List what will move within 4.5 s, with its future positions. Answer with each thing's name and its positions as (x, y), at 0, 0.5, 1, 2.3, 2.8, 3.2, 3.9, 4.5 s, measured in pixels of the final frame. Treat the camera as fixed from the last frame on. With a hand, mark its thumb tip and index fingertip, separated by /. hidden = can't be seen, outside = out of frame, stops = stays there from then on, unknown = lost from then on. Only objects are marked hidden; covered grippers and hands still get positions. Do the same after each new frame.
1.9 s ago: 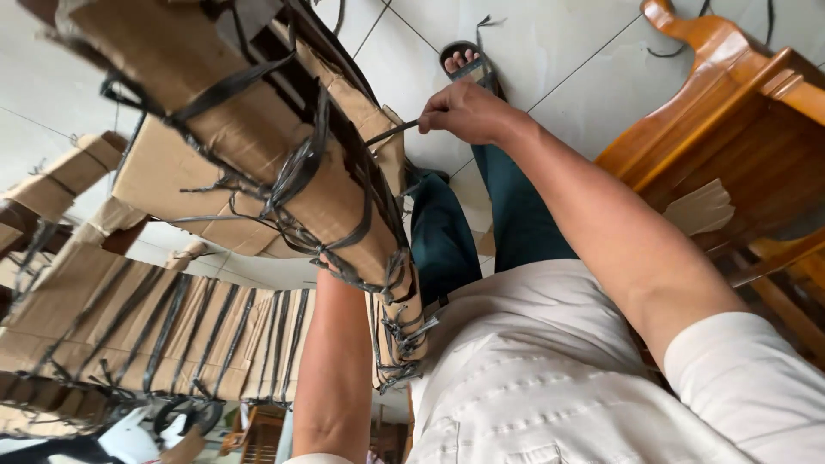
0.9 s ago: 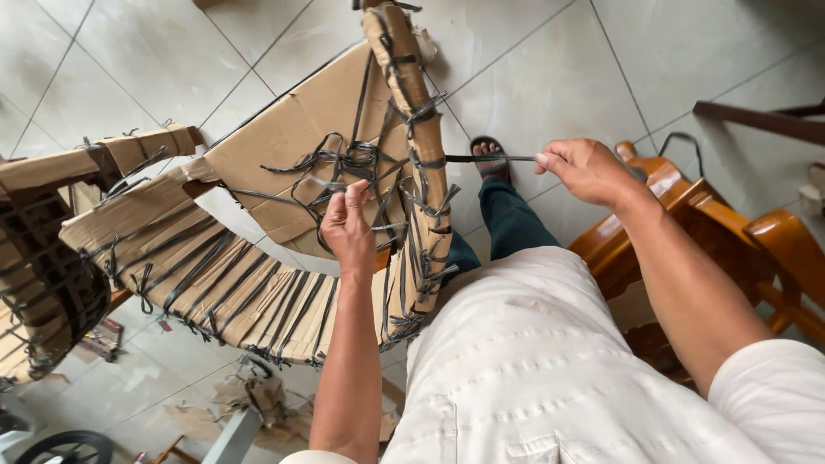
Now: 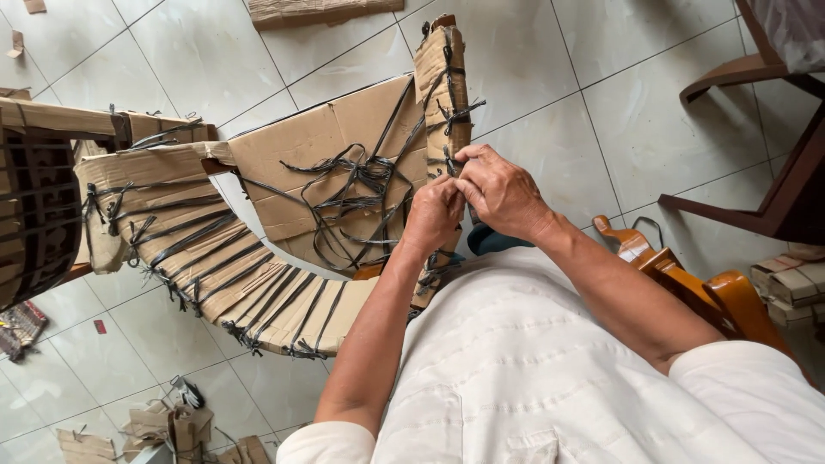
black plastic tie strip: (452, 171) (452, 176) (443, 176) (459, 188) (468, 190) (463, 187) (462, 179) (460, 180)
left hand: (463, 192)/(462, 200) (457, 172)/(450, 195) (441, 163)/(446, 184) (430, 199)/(422, 208) (462, 183)/(466, 183) (460, 184)/(463, 180) (455, 175)/(458, 178) (453, 174)/(457, 177)
right hand: (456, 181)/(464, 186) (467, 186)/(465, 178) (451, 195)/(446, 194) (496, 182)/(496, 188) (483, 189)/(486, 198) (481, 159)/(474, 161) (469, 178)/(466, 173) (468, 184)/(463, 180)

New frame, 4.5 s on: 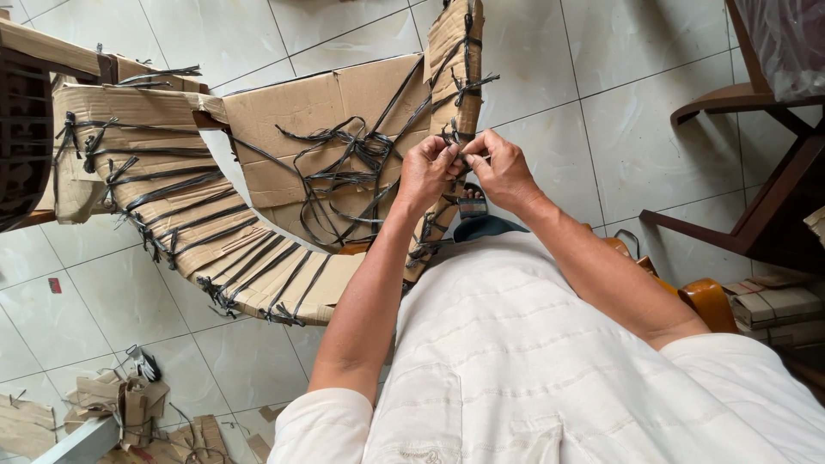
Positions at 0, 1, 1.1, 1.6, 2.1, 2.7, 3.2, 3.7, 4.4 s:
left hand: (454, 147)/(458, 151) (438, 139)/(444, 144) (441, 143)/(437, 141) (448, 165)/(437, 146) (448, 160)/(443, 160) (454, 164)/(449, 161) (439, 170)/(438, 168) (350, 222)/(339, 212) (259, 292)/(229, 307)
right hand: (468, 156)/(464, 151) (453, 156)/(452, 153) (454, 153)/(453, 151) (455, 154)/(449, 154) (454, 156)/(455, 161) (456, 156)/(453, 159) (469, 151)/(468, 153) (543, 148)/(539, 145) (329, 128)/(323, 119)

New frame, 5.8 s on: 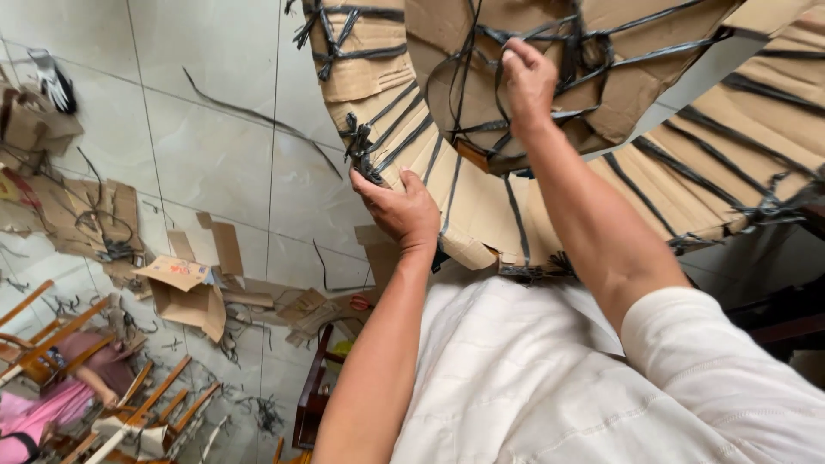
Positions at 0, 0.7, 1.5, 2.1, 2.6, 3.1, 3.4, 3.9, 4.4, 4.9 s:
black plastic tie strip: (500, 39) (609, 243) (782, 232) (812, 206) (821, 276) (766, 299) (682, 313) (528, 326) (289, 333) (332, 326)
left hand: (401, 170)/(351, 170) (620, 205)/(635, 195) (657, 153)/(666, 179) (632, 164)/(639, 163) (772, 266)/(764, 257) (767, 310)/(739, 315) (697, 294)/(668, 297) (518, 330)/(531, 330) (89, 334)/(124, 356) (196, 335)/(210, 342)
right hand: (505, 54)/(511, 38) (620, 249)/(606, 218) outside outside outside (777, 284)/(770, 279) (683, 318)/(675, 318) (549, 326)/(544, 324) (410, 317)/(413, 322) (437, 300)/(462, 305)

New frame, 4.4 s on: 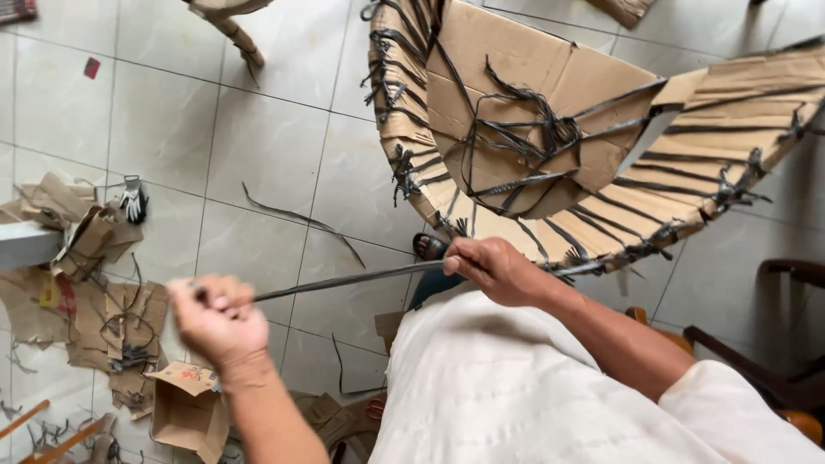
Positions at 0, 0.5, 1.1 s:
black plastic tie strip: (348, 280) (373, 317) (305, 263)
left hand: (189, 278)/(209, 301) (238, 355)/(249, 362) (315, 276)/(329, 267)
right hand: (449, 259)/(451, 270) (469, 249)/(490, 259) (311, 251)/(312, 251)

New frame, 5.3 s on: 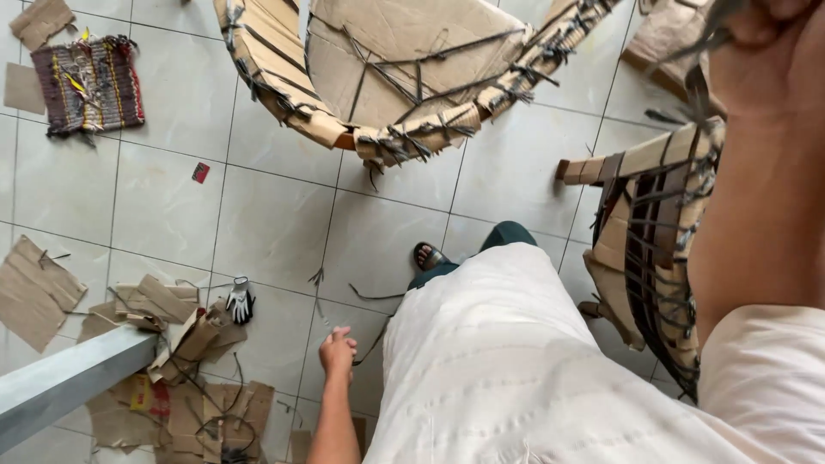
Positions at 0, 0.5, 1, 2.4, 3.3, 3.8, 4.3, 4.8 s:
black plastic tie strip: (335, 333) (351, 297) (293, 233) (438, 119) (522, 127) (537, 160) (496, 171) (489, 127)
bunch of loose black strips: (703, 45) (524, 7) outside (409, 45) stops
left hand: (338, 330)/(352, 329) (351, 293)/(365, 295) (275, 225)/(296, 223) (383, 39)/(390, 58) (488, 29)/(477, 51) (531, 142)/(501, 160) (480, 73)/(453, 85) (472, 112)/(449, 120)

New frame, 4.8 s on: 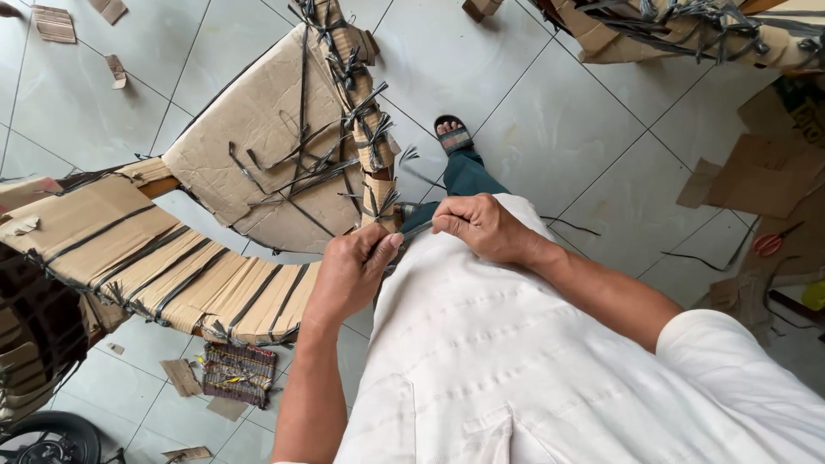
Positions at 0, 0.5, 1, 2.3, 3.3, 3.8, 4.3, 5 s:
black plastic tie strip: (415, 227) (417, 188) (373, 177) (382, 172) (391, 174) (388, 187) (377, 181) (369, 184)
left hand: (394, 234)/(390, 254) (323, 219)/(336, 229) (325, 211)/(335, 211) (243, 230)/(259, 220) (397, 182)/(396, 166) (395, 176)/(402, 168) (381, 175)/(392, 181) (358, 164)/(372, 178)
right hand: (431, 216)/(433, 235) (477, 165)/(471, 173) (443, 168)/(436, 170) (456, 159)/(455, 172) (393, 165)/(386, 176) (397, 193)/(382, 192) (382, 184)/(371, 167) (375, 196)/(368, 189)

